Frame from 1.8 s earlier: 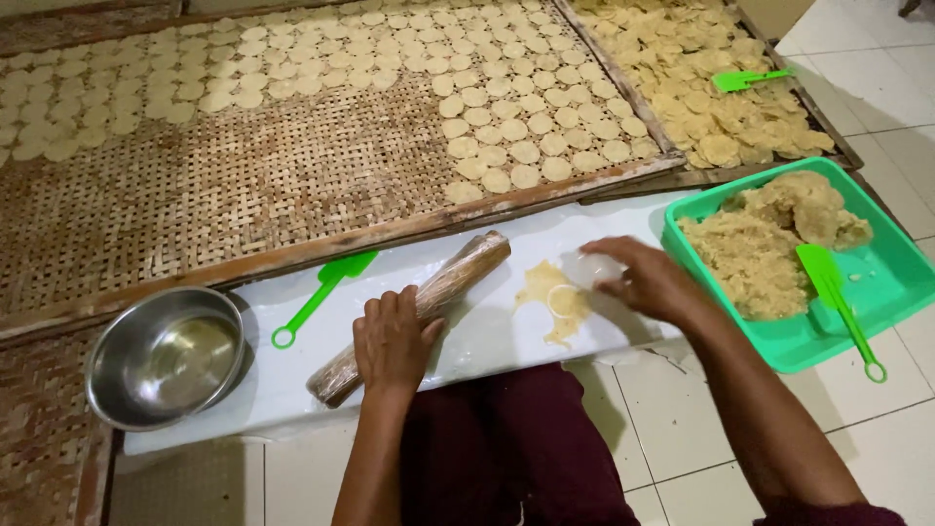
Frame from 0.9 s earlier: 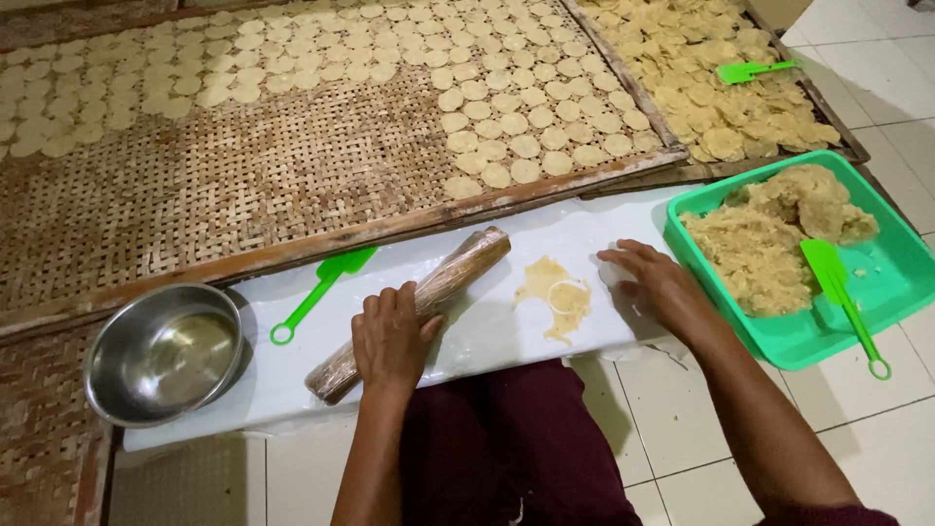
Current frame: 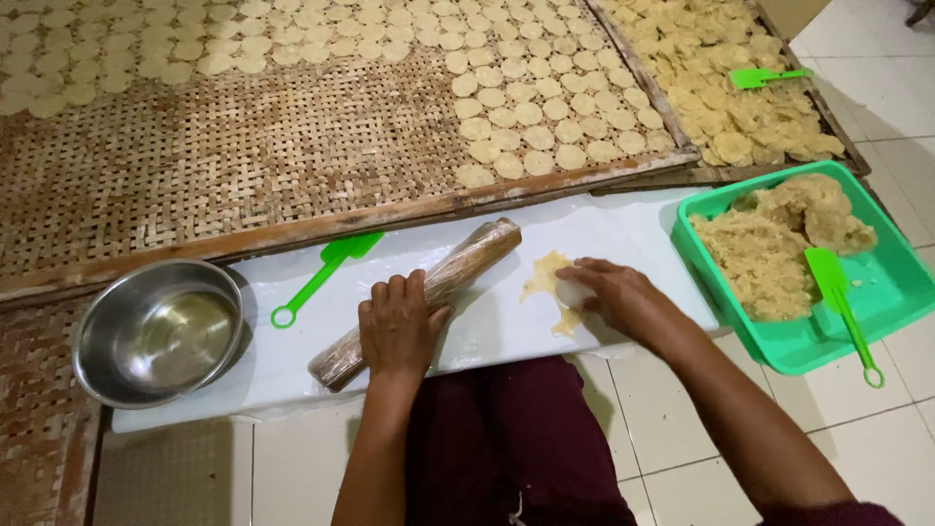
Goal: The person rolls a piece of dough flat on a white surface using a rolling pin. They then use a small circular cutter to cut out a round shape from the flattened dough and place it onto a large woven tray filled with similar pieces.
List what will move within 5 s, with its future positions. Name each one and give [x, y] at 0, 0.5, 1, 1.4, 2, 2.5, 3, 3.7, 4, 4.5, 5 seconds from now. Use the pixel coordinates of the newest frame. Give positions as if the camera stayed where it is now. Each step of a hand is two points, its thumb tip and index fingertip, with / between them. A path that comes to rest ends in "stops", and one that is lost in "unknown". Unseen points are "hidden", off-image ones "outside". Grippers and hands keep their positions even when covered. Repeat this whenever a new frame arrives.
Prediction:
small translucent round cutter: [574, 289] [573, 289] [578, 288] [600, 280] [635, 267] stops
round dough disc: [574, 294] [574, 294] [574, 294] [574, 294] [569, 293] [575, 294] [580, 287] [615, 244] [585, 251] [563, 257] [527, 192]
left hand: [445, 314]/[418, 277] [445, 315]/[419, 278] [445, 314]/[420, 278] [445, 314]/[419, 276] [445, 315]/[419, 278] [445, 315]/[419, 278] [443, 317]/[419, 278] [443, 317]/[417, 278] [482, 291]/[464, 257] [556, 297]/[556, 291] [523, 320]/[531, 295]
right hand: [589, 308]/[561, 276] [587, 309]/[561, 278] [589, 302]/[566, 269] [643, 282]/[614, 255] [575, 300]/[566, 282] [588, 291]/[571, 267] [590, 288]/[572, 269] [642, 239]/[623, 229] [616, 251]/[594, 238] [598, 262]/[575, 242] [537, 189]/[526, 181]

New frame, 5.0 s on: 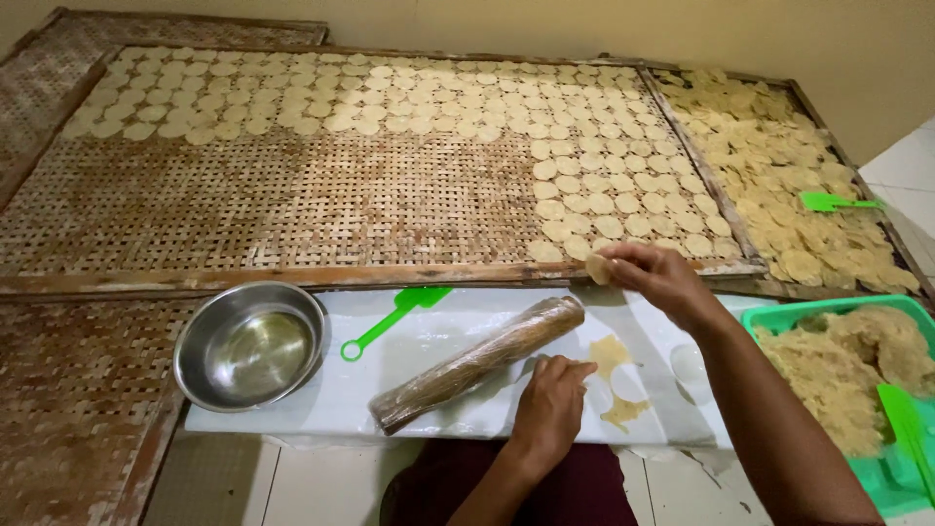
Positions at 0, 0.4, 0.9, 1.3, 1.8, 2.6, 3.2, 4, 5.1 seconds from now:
small translucent round cutter: [690, 364] hidden hidden hidden hidden hidden hidden hidden [724, 357]
round dough disc: [599, 267] [533, 205] [505, 218] [521, 225] [524, 223] stops
left hand: [578, 388]/[590, 365] [574, 384]/[574, 374] [567, 382]/[572, 377] [565, 382]/[571, 377] [566, 378]/[571, 375] [569, 379]/[573, 374] [560, 382]/[576, 353] [625, 373]/[659, 332] [556, 385]/[559, 381]
right hand: [609, 266]/[598, 257] [539, 201]/[536, 194] [516, 212]/[519, 206] [528, 217]/[531, 221] [526, 214]/[529, 219] [529, 216]/[530, 210] [557, 206]/[552, 212] [710, 347]/[694, 329] [730, 351]/[704, 337]

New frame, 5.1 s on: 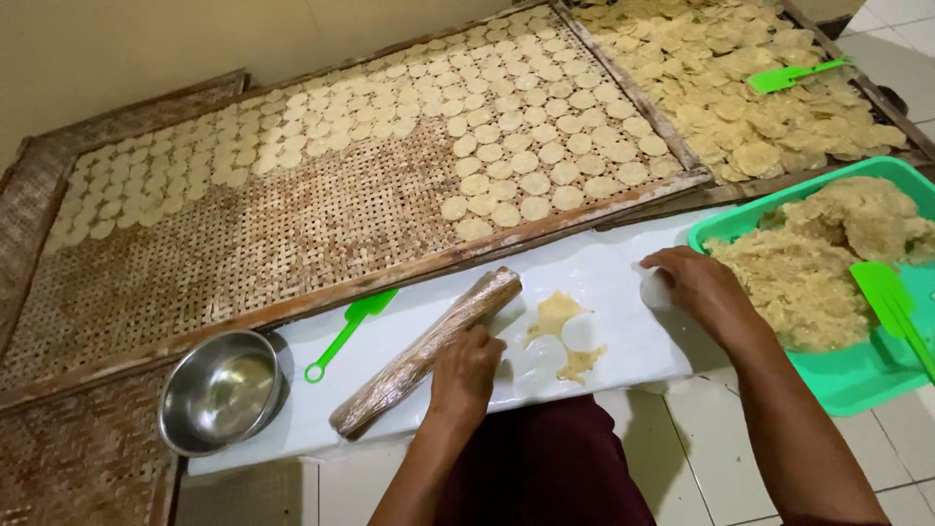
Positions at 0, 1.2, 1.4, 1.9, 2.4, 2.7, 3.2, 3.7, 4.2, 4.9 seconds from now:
left hand: [499, 360]/[499, 356] [488, 339]/[491, 286] [475, 343]/[485, 291] [461, 337]/[479, 309] [445, 340]/[446, 306] [445, 336]/[448, 307] [456, 361]/[433, 309] [457, 355]/[441, 305] [460, 357]/[446, 306] [458, 357]/[445, 313]
right hand: [668, 281]/[642, 272] [508, 338]/[498, 298] [549, 330]/[532, 298] [660, 344]/[634, 299] [648, 324]/[649, 314] [672, 324]/[645, 311] [684, 309]/[655, 295] [667, 343]/[638, 328] [654, 328]/[651, 326] [633, 257]/[608, 269]

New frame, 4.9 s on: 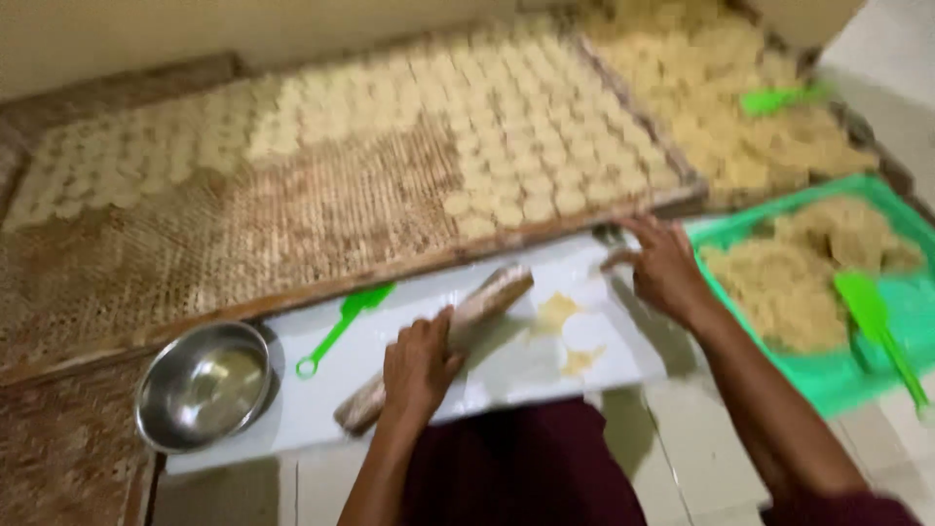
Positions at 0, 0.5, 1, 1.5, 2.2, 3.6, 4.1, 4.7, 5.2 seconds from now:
plastic-wrapped wooden rolling pin: [435, 349] [479, 334] [490, 313] [508, 313] [509, 305] [513, 296] [508, 325] [424, 336] [420, 337]
small translucent round cutter: hidden hidden hidden hidden hidden hidden hidden [641, 293] [564, 299]
left hand: [459, 356]/[447, 311] [499, 347]/[498, 298] [507, 318]/[509, 274] [523, 329]/[527, 284] [517, 314]/[528, 274] [533, 268]/[512, 230] [523, 345]/[501, 312] [452, 340]/[426, 304] [465, 336]/[448, 295]
right hand: [637, 264]/[611, 275] [643, 280]/[612, 276] [659, 282]/[626, 278] [654, 290]/[625, 281] [659, 285]/[628, 282] [570, 233]/[581, 200] [630, 283]/[639, 216] [667, 325]/[627, 269] [577, 320]/[545, 254]

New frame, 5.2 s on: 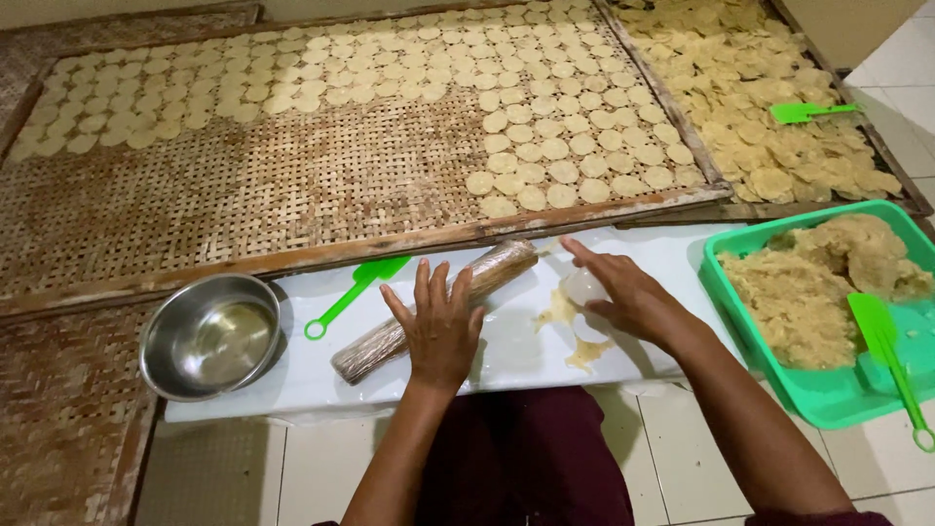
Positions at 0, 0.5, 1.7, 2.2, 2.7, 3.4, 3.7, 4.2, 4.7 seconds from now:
small translucent round cutter: [583, 286] [569, 287] [570, 287] [579, 292] [580, 295] [581, 290] [577, 291] [570, 294] [565, 294]
left hand: [477, 314]/[465, 271] [500, 292]/[508, 274] [555, 297]/[558, 276] [574, 312]/[571, 278] [573, 310]/[572, 282] [580, 298]/[583, 261] [590, 281]/[589, 277] [503, 304]/[493, 298] [502, 317]/[503, 307]
right hand: [593, 309]/[568, 239] [574, 310]/[558, 238] [575, 307]/[580, 230] [625, 314]/[601, 276] [595, 311]/[593, 290] [655, 303]/[618, 280] [632, 297]/[598, 272] [580, 311]/[558, 281] [575, 308]/[558, 277]

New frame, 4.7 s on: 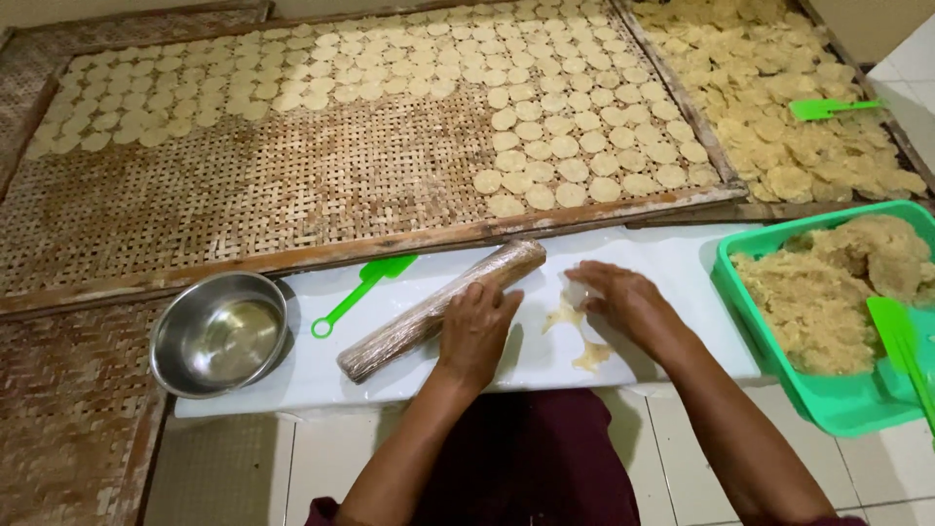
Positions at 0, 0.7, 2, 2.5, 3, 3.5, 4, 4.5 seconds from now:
small translucent round cutter: [577, 292] [599, 274] hidden hidden [687, 283] stops
irregular flattened dough piece: [571, 324] [571, 324] [571, 324] [571, 324] [577, 329] [564, 323] [600, 354] [590, 357]
left hand: [513, 315]/[514, 305] [510, 327]/[505, 311] [498, 311]/[505, 300] [489, 316]/[492, 315] [477, 340]/[495, 324] [470, 336]/[491, 318] [496, 345]/[507, 319] [493, 346]/[514, 322]
right hand: [588, 307]/[569, 275] [602, 291]/[599, 249] [641, 296]/[612, 288] [631, 301]/[607, 291] [618, 354]/[591, 339] [576, 306]/[559, 292] [667, 380]/[627, 358] [581, 381]/[586, 341]

